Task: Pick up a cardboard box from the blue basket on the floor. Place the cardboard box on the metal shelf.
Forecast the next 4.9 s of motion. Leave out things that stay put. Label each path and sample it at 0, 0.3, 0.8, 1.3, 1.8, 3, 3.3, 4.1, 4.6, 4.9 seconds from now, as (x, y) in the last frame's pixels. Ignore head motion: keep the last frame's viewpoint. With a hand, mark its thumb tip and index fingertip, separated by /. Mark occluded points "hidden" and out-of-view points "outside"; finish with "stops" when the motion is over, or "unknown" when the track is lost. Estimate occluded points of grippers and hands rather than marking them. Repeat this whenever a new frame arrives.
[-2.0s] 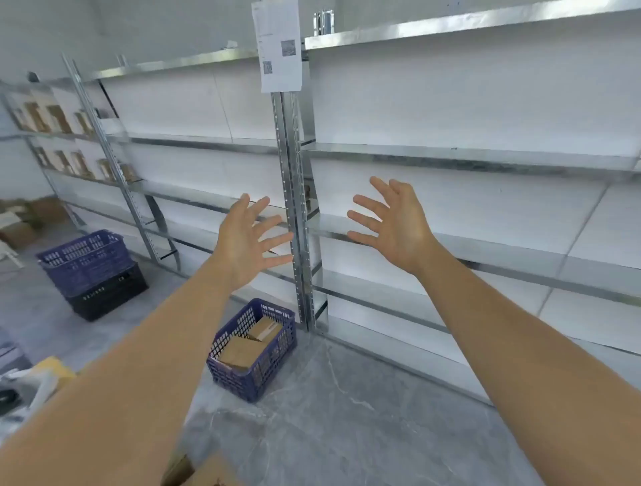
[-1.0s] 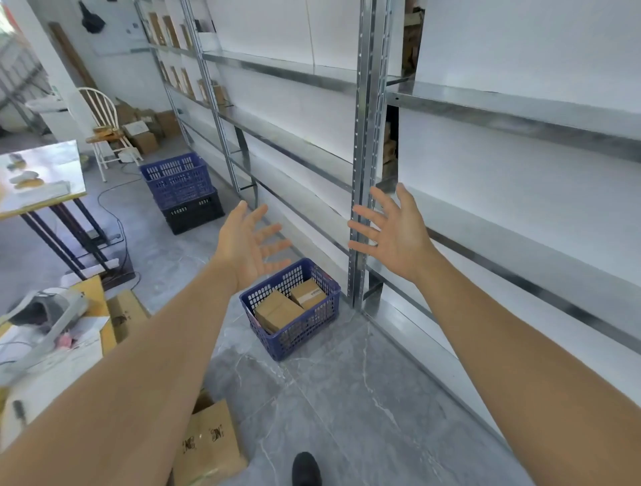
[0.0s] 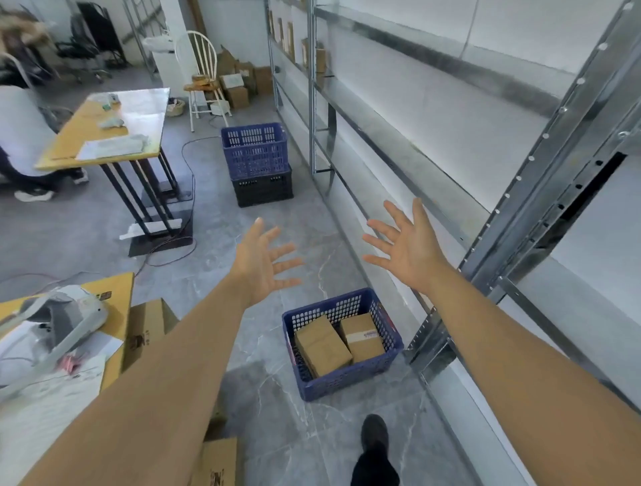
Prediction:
larger cardboard box marked 7786: (322, 347) (322, 347) (322, 347) (322, 347) (322, 347) (322, 344) (322, 340) (319, 242) (319, 198) (307, 205)
left hand: (261, 220)/(281, 230) (283, 202)/(296, 212) (278, 221)/(287, 229) (284, 259)/(293, 264) (294, 309)/(296, 314) (306, 338)/(308, 346) (305, 338)/(311, 342) (284, 242)/(292, 240) (290, 215)/(271, 195) (291, 210)/(276, 218)
right hand: (414, 197)/(384, 203) (392, 178)/(371, 186) (357, 203)/(347, 203) (344, 239)/(337, 241) (340, 292)/(335, 293) (334, 329)/(336, 333) (336, 326)/(334, 328) (341, 233)/(339, 224) (351, 199)/(353, 179) (346, 212)/(333, 191)

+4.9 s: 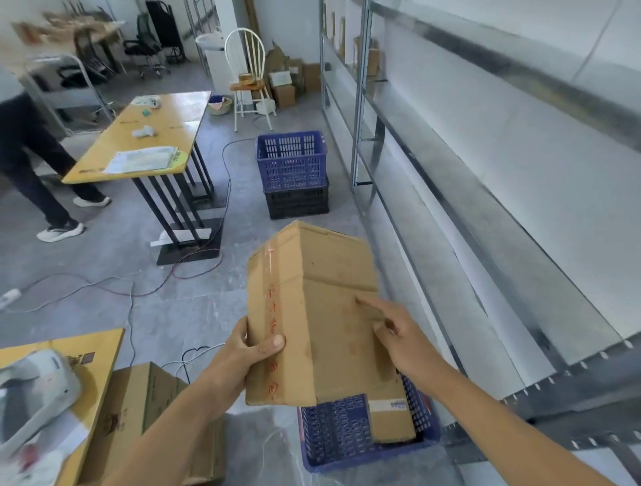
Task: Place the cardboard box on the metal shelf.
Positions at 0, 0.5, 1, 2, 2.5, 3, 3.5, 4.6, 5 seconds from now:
larger cardboard box marked 7786: (319, 316) (314, 293) (334, 296) (312, 307) (313, 303) (315, 305) (312, 302) (409, 287) (489, 282)
left hand: (286, 346)/(275, 319) (271, 300)/(274, 278) (305, 327)/(279, 283) (284, 342)/(269, 300) (263, 316)/(248, 283) (245, 298)/(249, 284) (247, 284)/(247, 274) (328, 274)/(338, 259) (402, 265)/(424, 257)
right hand: (377, 323)/(360, 294) (351, 294)/(343, 276) (374, 304)/(360, 294) (370, 286)/(367, 255) (378, 273)/(388, 271) (377, 285)/(371, 273) (379, 277)/(382, 270) (471, 281)/(465, 259) (563, 294)/(560, 264)

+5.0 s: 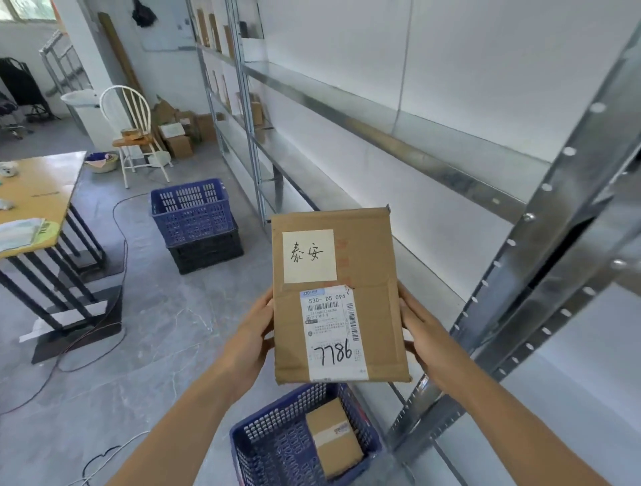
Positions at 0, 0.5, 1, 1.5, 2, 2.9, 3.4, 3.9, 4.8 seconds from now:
larger cardboard box marked 7786: (339, 297) (476, 363) outside hidden hidden hidden hidden hidden hidden
left hand: (278, 298)/(294, 287) (396, 345)/(412, 342) unknown
right hand: (394, 292)/(388, 269) (606, 457)/(595, 401) unknown

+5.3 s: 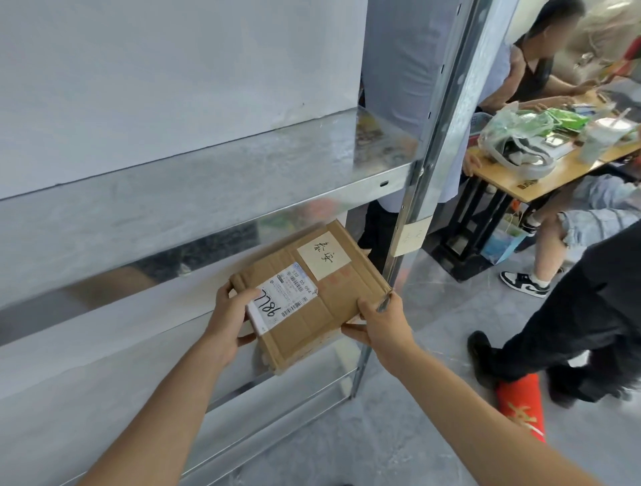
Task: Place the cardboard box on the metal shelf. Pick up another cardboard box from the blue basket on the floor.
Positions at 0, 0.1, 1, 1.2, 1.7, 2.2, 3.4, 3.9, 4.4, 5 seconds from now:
left hand: (259, 294)/(247, 285) (261, 294)/(250, 283) (265, 284)/(262, 278) (260, 285)/(267, 280) (182, 309)/(192, 306) outside unknown
right hand: (360, 298)/(372, 288) (355, 303)/(368, 294) (350, 296)/(347, 298) (353, 292)/(347, 300) (359, 275)/(342, 289) (85, 386)/(45, 424) unknown

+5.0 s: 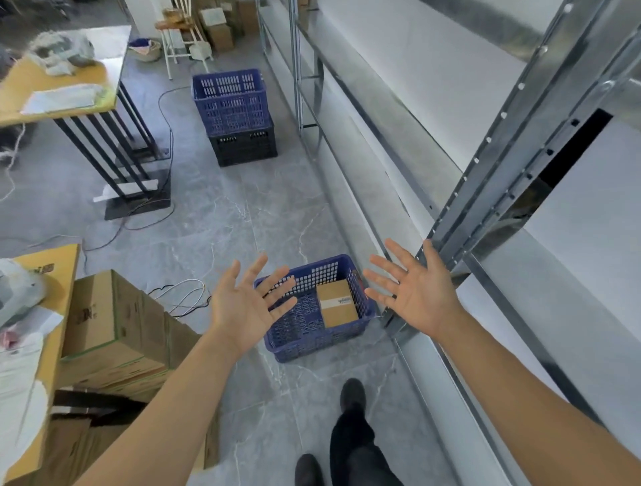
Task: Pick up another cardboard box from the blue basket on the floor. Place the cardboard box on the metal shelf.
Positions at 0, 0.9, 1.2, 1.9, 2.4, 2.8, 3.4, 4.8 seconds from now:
smaller cardboard box with white tape: (337, 304) (337, 304) (337, 304) (337, 304) (332, 297) (319, 270) (294, 197) (264, 168)
left hand: (241, 262)/(267, 257) (291, 216)/(303, 219) (294, 260)/(299, 265) (314, 291)/(313, 299) (309, 292)/(317, 298) (295, 271)/(301, 270) (271, 192)/(258, 200) (246, 194)/(230, 158)
right hand: (423, 239)/(387, 242) (379, 198)/(363, 206) (360, 247)/(354, 256) (343, 284)/(346, 292) (343, 282)/(339, 289) (331, 257)/(328, 255) (326, 198)/(327, 180) (302, 174)/(304, 152)

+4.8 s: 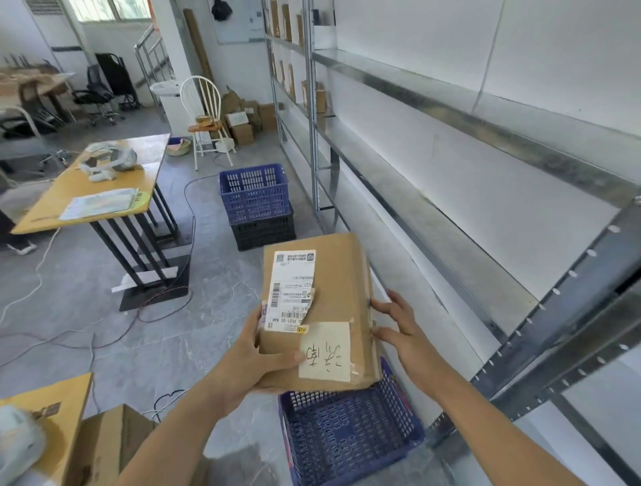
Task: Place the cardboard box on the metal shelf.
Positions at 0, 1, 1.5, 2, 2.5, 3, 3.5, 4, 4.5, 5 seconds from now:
smaller cardboard box with white tape: (319, 313) (354, 299) (348, 314) (341, 289) (394, 305) (471, 317) outside hidden hidden hidden
left hand: (307, 363)/(281, 305) (295, 316)/(289, 295) (286, 315)/(286, 286) (316, 308)/(304, 270) (361, 318)/(348, 287) (431, 318)/(425, 284) outside unknown
right hand: (365, 323)/(365, 296) (426, 285)/(415, 274) (423, 279)/(418, 255) (402, 288)/(391, 272) (438, 295)/(437, 268) (536, 326)/(546, 292) outside unknown

